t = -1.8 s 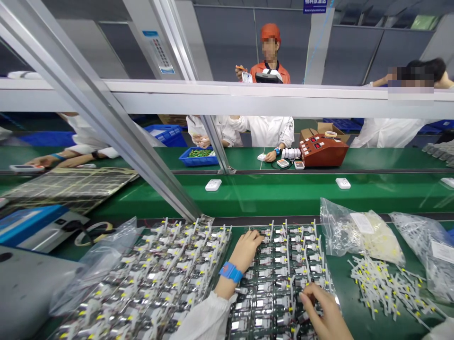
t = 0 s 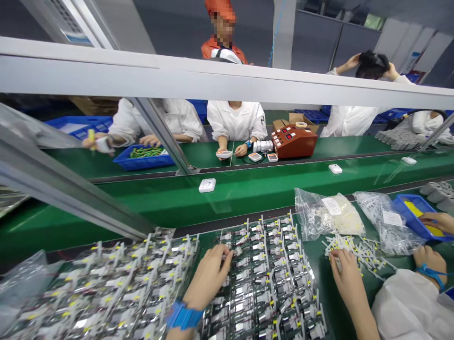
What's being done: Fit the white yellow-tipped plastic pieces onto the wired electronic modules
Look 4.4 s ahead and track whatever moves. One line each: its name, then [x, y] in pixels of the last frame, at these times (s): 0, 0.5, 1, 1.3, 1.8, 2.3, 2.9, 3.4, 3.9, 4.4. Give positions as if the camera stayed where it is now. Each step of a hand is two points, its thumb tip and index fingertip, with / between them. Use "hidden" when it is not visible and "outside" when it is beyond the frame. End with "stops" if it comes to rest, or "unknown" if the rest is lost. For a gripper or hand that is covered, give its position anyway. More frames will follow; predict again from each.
wired module with white gearbox: [231, 254] [240, 272] [243, 283] [249, 286] [249, 292] [252, 291] [252, 291] [254, 292] [254, 288] [257, 296]
white yellow-tipped plastic piece: hidden [331, 248] [308, 255] [282, 266] [260, 287] [263, 287] [263, 286] [262, 286] [265, 279] [268, 283]
left hand: [232, 252]/[229, 259] [226, 265]/[225, 278] [236, 276]/[233, 277] [242, 283]/[235, 279] [249, 293]/[250, 284] [246, 290]/[247, 287] [247, 291]/[248, 287] [248, 290]/[249, 287] [250, 293]/[248, 290] [253, 297]/[251, 294]
right hand: [330, 256]/[328, 257] [332, 251]/[331, 252] [309, 252]/[309, 250] [287, 266]/[289, 264] [265, 286]/[264, 287] [269, 286]/[266, 291] [272, 289]/[261, 292] [272, 291]/[259, 291] [269, 286]/[267, 307] [266, 292]/[270, 311]

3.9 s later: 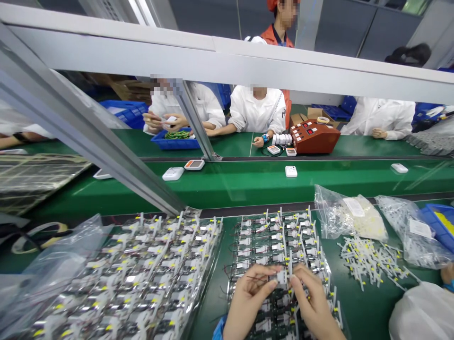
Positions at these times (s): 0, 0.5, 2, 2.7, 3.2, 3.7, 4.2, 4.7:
wired module with white gearbox: [281, 277] [283, 284] [249, 239] hidden hidden [246, 242] stops
wired module with white gearbox: hidden hidden hidden hidden hidden [261, 270] [275, 276] [283, 271]
white yellow-tipped plastic piece: hidden hidden hidden hidden hidden hidden [342, 250] [302, 268]
left hand: [278, 281]/[273, 277] [279, 284]/[276, 281] [250, 240]/[253, 240] [246, 249]/[251, 247] [248, 249]/[250, 252] [256, 249]/[258, 261] [262, 251]/[259, 262] [277, 272]/[271, 258]
right hand: [294, 276]/[292, 296] [292, 282]/[294, 300] [296, 279]/[294, 290] [300, 280]/[296, 290] [310, 280]/[306, 288] [344, 248]/[341, 249] [343, 251]/[340, 250] [300, 273]/[307, 269]

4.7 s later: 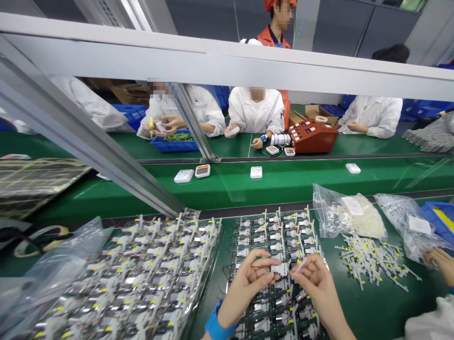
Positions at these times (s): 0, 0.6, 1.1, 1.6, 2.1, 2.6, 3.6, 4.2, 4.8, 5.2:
wired module with white gearbox: [280, 270] [283, 274] [283, 279] [284, 280] [285, 280] [286, 282] [262, 262] [250, 250] hidden hidden
white yellow-tipped plastic piece: [299, 267] [297, 268] [295, 271] [296, 272] [294, 270] [294, 272] [270, 258] hidden hidden hidden
left hand: [274, 271]/[268, 258] [276, 275]/[274, 265] [277, 279]/[276, 266] [278, 282]/[276, 267] [279, 284]/[275, 268] [280, 285]/[277, 270] [259, 267]/[265, 262] [254, 250]/[258, 250] [244, 263]/[250, 260] [245, 261]/[249, 262]
right hand: [297, 272]/[304, 268] [294, 273]/[305, 269] [294, 277]/[306, 270] [294, 276]/[307, 272] [295, 277]/[305, 273] [295, 277]/[304, 272] [291, 271]/[297, 273] [291, 271]/[295, 275] [293, 272]/[297, 275] [299, 271]/[302, 274]

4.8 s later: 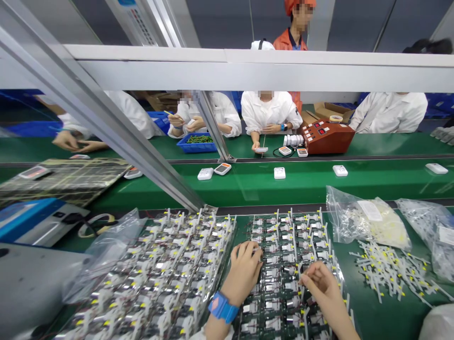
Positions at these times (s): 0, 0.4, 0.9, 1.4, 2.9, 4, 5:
wired module with white gearbox: hidden hidden [262, 266] [280, 291] [290, 289] [295, 289] [297, 287]
white yellow-tipped plastic piece: hidden hidden [354, 255] [353, 255] [300, 275] stops
left hand: [256, 260]/[262, 259] [257, 259]/[261, 260] [264, 264]/[261, 272] [269, 265]/[268, 280] [282, 286]/[278, 284] [285, 286]/[281, 279] [286, 280]/[282, 274]
right hand: [305, 275]/[309, 278] [311, 275]/[314, 278] [355, 254]/[355, 253] [356, 249]/[355, 248] [304, 292]/[304, 291] [308, 294]/[310, 293] [316, 298]/[314, 297]

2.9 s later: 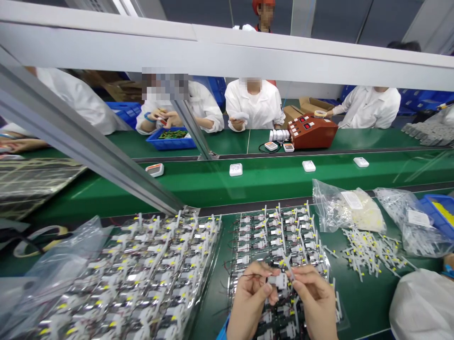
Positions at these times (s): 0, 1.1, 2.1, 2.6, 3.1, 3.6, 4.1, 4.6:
wired module with white gearbox: [279, 281] [284, 281] [286, 279] [289, 276] [289, 275] [278, 279] [252, 264] [257, 256]
white yellow-tipped plastic piece: [289, 267] [289, 268] [290, 268] [298, 265] [296, 267] [288, 272] hidden hidden
left hand: [271, 280]/[267, 279] [274, 279]/[270, 273] [275, 274]/[272, 268] [282, 271]/[276, 268] [280, 270]/[277, 270] [268, 288]/[267, 272] [248, 271]/[257, 262] [254, 258]/[262, 255]
right hand: [293, 282]/[293, 281] [296, 284]/[299, 283] [305, 286]/[302, 286] [303, 273]/[300, 286] [295, 277]/[295, 280] [292, 274]/[296, 286] [291, 274]/[293, 285] [294, 274]/[298, 287]

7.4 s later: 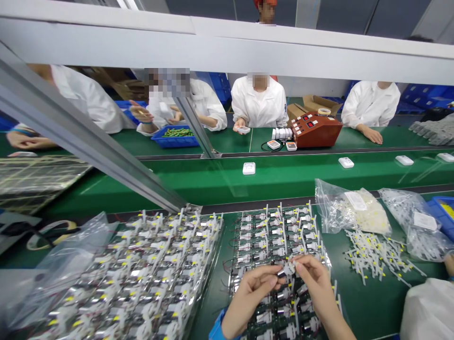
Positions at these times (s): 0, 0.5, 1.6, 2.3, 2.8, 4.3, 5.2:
wired module with white gearbox: [287, 269] [284, 269] [286, 272] [253, 266] [257, 267] [234, 297] [234, 297]
white yellow-tipped plastic piece: [292, 263] [289, 265] [290, 265] [260, 259] hidden hidden hidden
left hand: [275, 277]/[280, 269] [278, 275]/[280, 272] [279, 278]/[282, 277] [243, 276]/[255, 267] [252, 276]/[264, 271] [289, 337]/outside outside
right hand: [298, 264]/[294, 268] [296, 266]/[293, 269] [295, 270]/[291, 272] [305, 266]/[300, 263] [305, 269]/[301, 270] [293, 335]/[290, 337] [295, 333]/[291, 332]

